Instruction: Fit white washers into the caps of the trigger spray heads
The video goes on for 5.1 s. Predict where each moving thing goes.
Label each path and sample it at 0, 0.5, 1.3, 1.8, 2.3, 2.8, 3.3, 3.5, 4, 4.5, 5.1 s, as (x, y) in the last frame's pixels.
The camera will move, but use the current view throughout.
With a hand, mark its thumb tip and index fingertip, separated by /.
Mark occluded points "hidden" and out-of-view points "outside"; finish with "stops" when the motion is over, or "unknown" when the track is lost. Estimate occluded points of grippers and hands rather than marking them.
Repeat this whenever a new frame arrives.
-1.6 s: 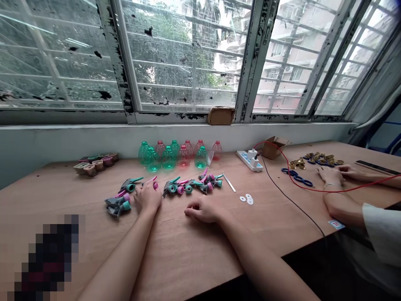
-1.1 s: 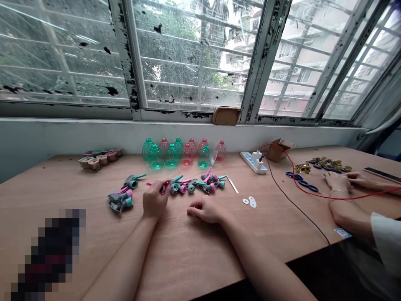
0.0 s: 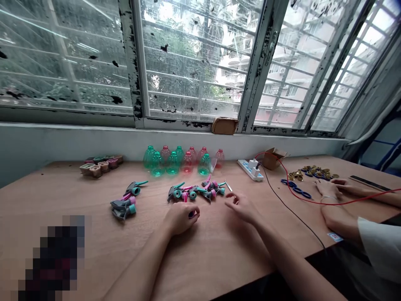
white washer: hidden (245, 208) (203, 213) (208, 211) (205, 213) (202, 213) (198, 212) (198, 212) hidden hidden hidden
right hand: (227, 203)/(227, 200) (246, 210)/(245, 207) (206, 213)/(206, 211) (211, 216)/(210, 212) (206, 216)/(204, 211) (206, 206)/(205, 208) (200, 213)/(200, 212) (201, 213)/(199, 213) (200, 213)/(199, 214) stops

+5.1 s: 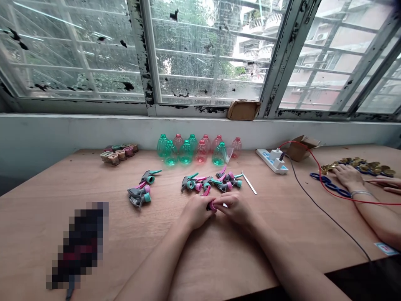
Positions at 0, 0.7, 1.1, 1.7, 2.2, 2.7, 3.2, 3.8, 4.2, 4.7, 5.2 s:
grey spray head with pink cap: (211, 205) (207, 196) (177, 181) (173, 187) stops
grey spray head with teal cap: (148, 177) (148, 177) (148, 177) (147, 174) (155, 177) (158, 177) (156, 177) (190, 183) (214, 217) (215, 221) (210, 210)
left hand: (213, 211)/(217, 210) (207, 200)/(210, 193) (176, 186)/(180, 173) (157, 183)/(157, 176) (152, 183)/(158, 181) (155, 178)/(159, 177) (154, 179)/(157, 178) (181, 183)/(187, 180) (200, 211)/(210, 213) (209, 231)/(213, 220) (208, 217)/(213, 210)
right hand: (214, 206)/(211, 209) (217, 199)/(216, 201) (219, 196)/(220, 202) (220, 195)/(222, 202) (225, 202)/(223, 199) (228, 208)/(225, 205) stops

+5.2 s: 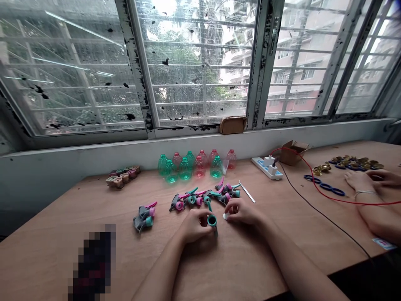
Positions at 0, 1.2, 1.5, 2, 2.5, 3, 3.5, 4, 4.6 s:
white washer: (226, 216) (214, 220) hidden hidden hidden hidden hidden hidden (215, 217)
left hand: (211, 229)/(215, 222) (214, 227)/(215, 221) (216, 228)/(212, 223) (215, 227)/(215, 223) (216, 228)/(215, 224) (216, 228)/(216, 224) (216, 227)/(215, 223) (215, 226)/(214, 223) (211, 219)/(214, 214)
right hand: (227, 220)/(225, 216) (215, 219)/(214, 220) (216, 219)/(215, 221) (216, 221)/(214, 221) (215, 221)/(214, 222) (215, 222)/(214, 222) (217, 220)/(215, 221) (216, 220)/(215, 223) (221, 204)/(220, 207)

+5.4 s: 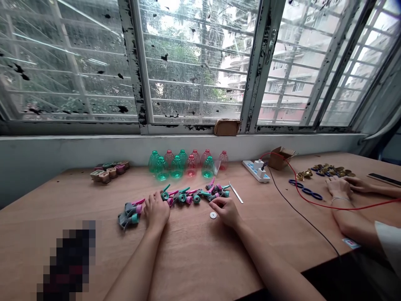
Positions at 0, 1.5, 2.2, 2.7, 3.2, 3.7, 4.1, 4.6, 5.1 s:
grey spray head with teal cap: (164, 196) (154, 204) stops
grey spray head with pink cap: (133, 208) (143, 185) (196, 213) (201, 219) stops
white washer: (213, 215) (212, 216) (213, 215) (213, 213) (209, 215) (205, 217) (205, 218) hidden hidden
left hand: (163, 201)/(162, 193) (153, 194)/(157, 185) (201, 216)/(204, 209) (207, 229)/(210, 214) (205, 225)/(208, 217) (205, 223)/(208, 216) (205, 224)/(210, 216) (202, 223)/(207, 217) (202, 223)/(207, 218)
right hand: (211, 203)/(211, 208) (211, 209)/(210, 211) (215, 217)/(212, 215) (212, 214)/(212, 216) (207, 213)/(212, 219) (205, 215)/(213, 222) (204, 216)/(214, 223) (205, 217)/(204, 218) (204, 218)/(202, 219)

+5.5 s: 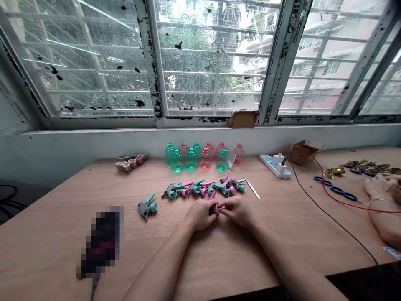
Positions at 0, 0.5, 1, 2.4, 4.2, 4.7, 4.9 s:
grey spray head with pink cap: (214, 208) (214, 207) (185, 186) hidden hidden hidden hidden
grey spray head with teal cap: (147, 209) (147, 209) (147, 209) (140, 208) (172, 179) (201, 215) (209, 223)
left hand: (216, 214)/(222, 209) (216, 212)/(221, 208) (185, 188)/(190, 180) (169, 184)/(164, 190) (171, 172)/(177, 175) (216, 197)/(218, 197) (203, 200)/(209, 206)
right hand: (218, 210)/(215, 209) (218, 207)/(216, 208) (221, 200)/(221, 203) (226, 199)/(226, 203) (224, 199)/(224, 202) (228, 205)/(225, 202) (228, 204)/(226, 203)

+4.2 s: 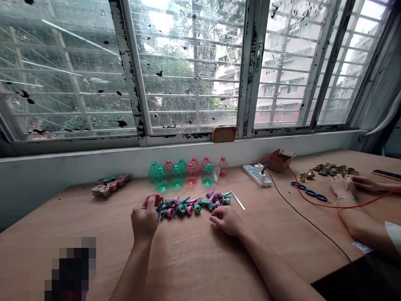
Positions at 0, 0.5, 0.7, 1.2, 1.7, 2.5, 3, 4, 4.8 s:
grey spray head with teal cap: (154, 203) (186, 240) (195, 248) (199, 250) (203, 249) (206, 243) (204, 239) stops
white washer: hidden hidden (216, 221) (214, 221) (212, 222) (212, 225) (211, 225) (212, 227) (214, 232)
left hand: (154, 195)/(161, 198) (200, 217)/(203, 217) (188, 223)/(195, 228) (191, 263)/(205, 251) (201, 266)/(209, 257) (202, 256)/(211, 250) (206, 251)/(208, 244) stops
right hand: (211, 218)/(211, 220) (216, 223)/(213, 221) (216, 223)/(214, 221) (217, 222)/(213, 220) (215, 223)/(213, 221) (216, 225)/(211, 223) (214, 227)/(211, 224) (213, 230)/(213, 227) (218, 235)/(215, 231)

